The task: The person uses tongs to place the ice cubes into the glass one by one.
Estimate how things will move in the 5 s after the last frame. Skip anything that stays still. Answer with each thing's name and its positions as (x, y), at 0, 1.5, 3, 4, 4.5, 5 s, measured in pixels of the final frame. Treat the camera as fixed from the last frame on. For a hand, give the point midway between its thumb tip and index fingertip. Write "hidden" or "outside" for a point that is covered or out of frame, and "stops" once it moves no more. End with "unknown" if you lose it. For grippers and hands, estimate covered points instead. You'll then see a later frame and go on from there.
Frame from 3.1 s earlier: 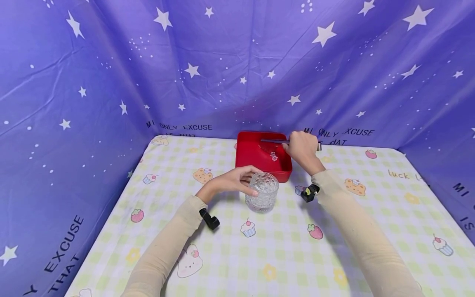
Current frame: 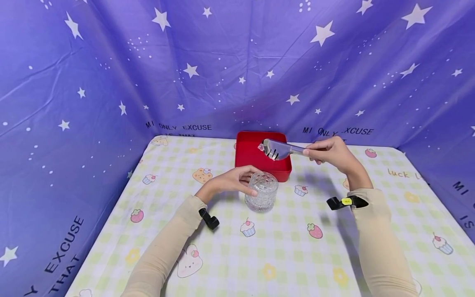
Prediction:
right hand: (312, 152) (313, 160) (305, 146) (302, 149) stops

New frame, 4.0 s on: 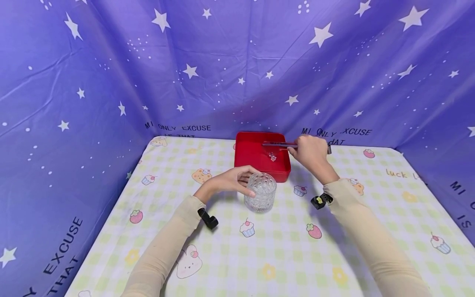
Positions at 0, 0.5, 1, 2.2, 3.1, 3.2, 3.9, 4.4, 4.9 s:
metal tongs: (288, 145) (288, 145) (288, 146) (284, 146) (286, 146) (286, 146) (288, 151) (288, 156) (288, 159)
clear ice cube: (271, 154) (271, 154) (270, 154) (261, 150) (261, 148) (261, 148) (261, 157) (260, 165) (260, 169)
right hand: (301, 149) (300, 149) (300, 150) (298, 148) (304, 151) (304, 151) (306, 154) (306, 159) (305, 161)

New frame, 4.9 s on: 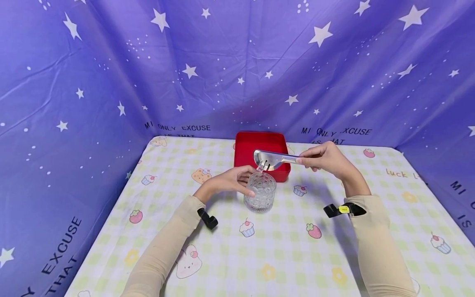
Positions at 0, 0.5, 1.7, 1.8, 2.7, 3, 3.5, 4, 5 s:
metal tongs: (287, 159) (286, 158) (284, 148) (284, 148) (289, 147) (289, 148) (288, 149) (287, 151) (288, 153)
right hand: (305, 161) (304, 161) (301, 153) (301, 151) (302, 150) (302, 151) (302, 154) (302, 155) (302, 158)

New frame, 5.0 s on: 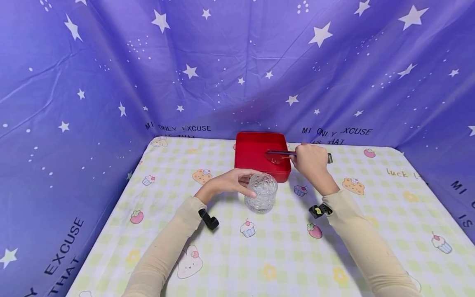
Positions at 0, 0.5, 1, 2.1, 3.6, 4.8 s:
clear ice cube: (274, 161) (270, 160) (268, 158) (264, 152) (263, 161) (261, 172)

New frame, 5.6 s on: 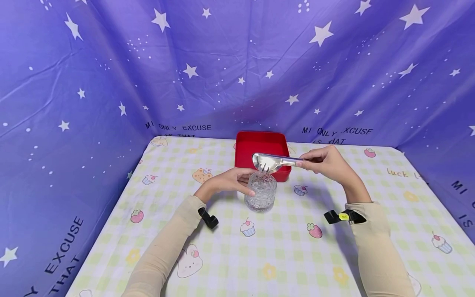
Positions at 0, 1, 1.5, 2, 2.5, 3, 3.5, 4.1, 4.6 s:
metal tongs: (287, 162) (290, 148) (299, 135) (308, 132) (317, 131) (316, 143) (312, 150) (311, 154) (310, 159)
right hand: (304, 164) (308, 154) (318, 143) (325, 138) (333, 138) (331, 148) (329, 154) (325, 158) (323, 164)

